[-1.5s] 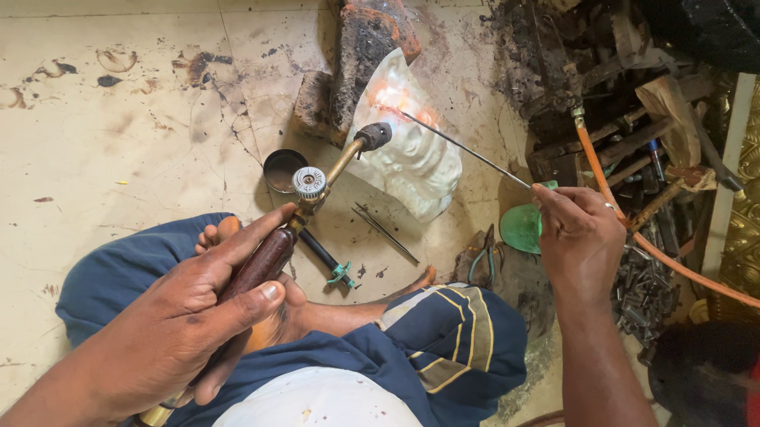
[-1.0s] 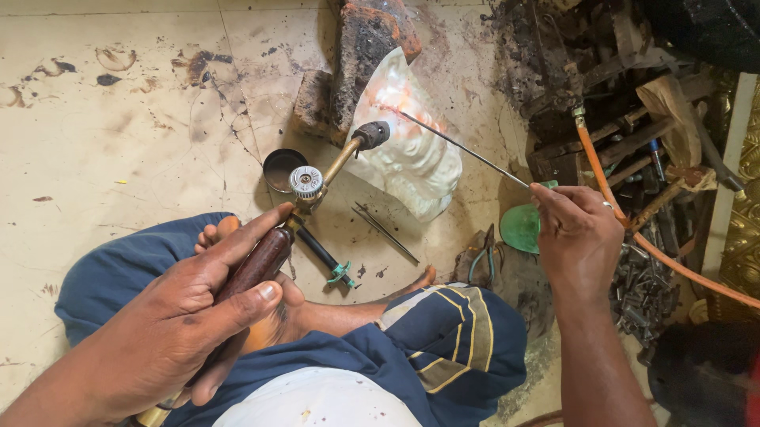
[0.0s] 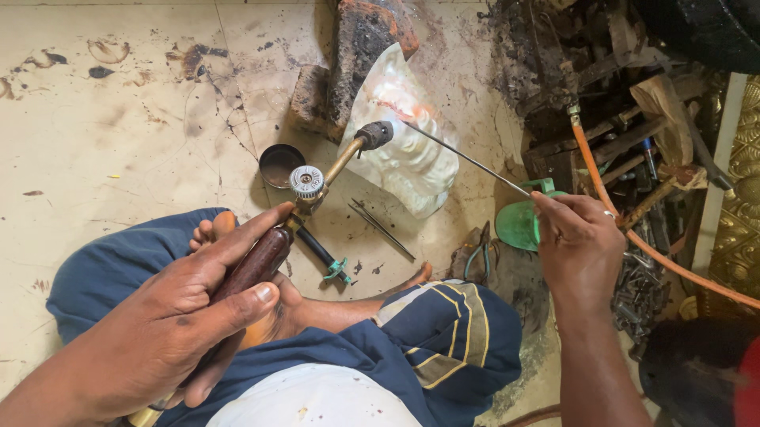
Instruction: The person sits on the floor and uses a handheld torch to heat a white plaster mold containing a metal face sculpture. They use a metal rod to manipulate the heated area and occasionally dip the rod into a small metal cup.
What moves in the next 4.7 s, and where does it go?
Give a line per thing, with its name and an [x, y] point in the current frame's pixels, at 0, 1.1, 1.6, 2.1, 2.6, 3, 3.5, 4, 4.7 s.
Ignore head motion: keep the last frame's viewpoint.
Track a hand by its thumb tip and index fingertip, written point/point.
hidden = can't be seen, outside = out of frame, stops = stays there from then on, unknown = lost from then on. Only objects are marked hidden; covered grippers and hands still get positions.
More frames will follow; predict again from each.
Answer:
thin metal rod with looped end: [522, 192] [529, 191] [532, 188] [535, 189] [539, 188] [540, 188] [545, 181] [553, 179] [557, 171]
left hand: [268, 292]/[285, 226] [269, 292]/[285, 225] [270, 282]/[281, 220] [275, 281]/[289, 216] [277, 287]/[287, 220] [286, 288]/[289, 225] [285, 290]/[293, 224] [287, 290]/[292, 226] [277, 287]/[284, 229]
right hand: [540, 207]/[539, 192] [546, 207]/[545, 192] [549, 206]/[549, 190] [557, 208]/[550, 188] [559, 206]/[555, 189] [560, 206]/[556, 189] [569, 200]/[559, 184] [574, 192]/[565, 182] [580, 189]/[568, 174]

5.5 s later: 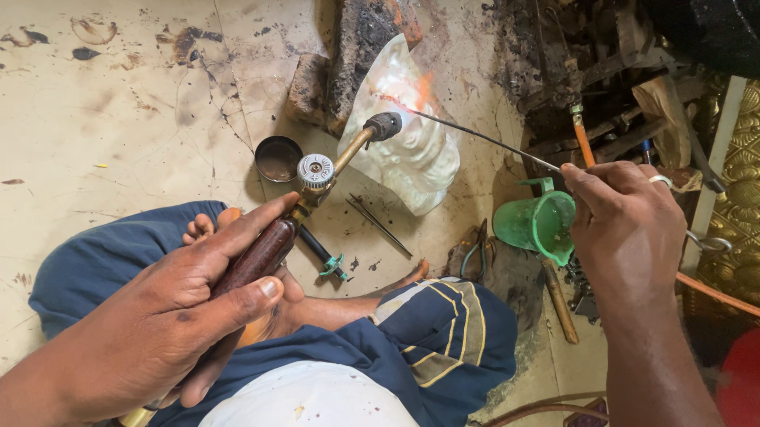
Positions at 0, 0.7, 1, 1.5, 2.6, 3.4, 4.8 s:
brass gas torch with brown handle: [283, 230] [273, 226] [266, 216] [272, 176] [250, 168] [253, 173] [259, 177]
thin metal rod with looped end: [556, 170] [561, 165] [563, 160] [571, 164] [553, 168] [553, 167] [565, 173]
left hand: [279, 283]/[285, 219] [269, 283]/[272, 218] [259, 269]/[268, 202] [260, 226]/[275, 108] [224, 231]/[260, 118] [219, 236]/[248, 127] [224, 241]/[253, 133]
right hand: [582, 190]/[568, 172] [587, 184]/[574, 164] [587, 175]/[578, 156] [601, 183]/[589, 164] [577, 184]/[569, 171] [576, 183]/[568, 172] [591, 187]/[582, 173]

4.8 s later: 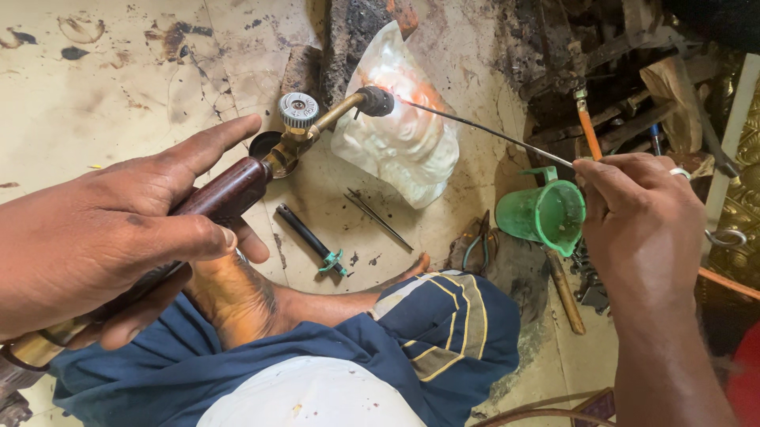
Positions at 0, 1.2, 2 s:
left hand: [215, 239]/[244, 128] [221, 239]/[253, 130] [223, 241]/[259, 134]

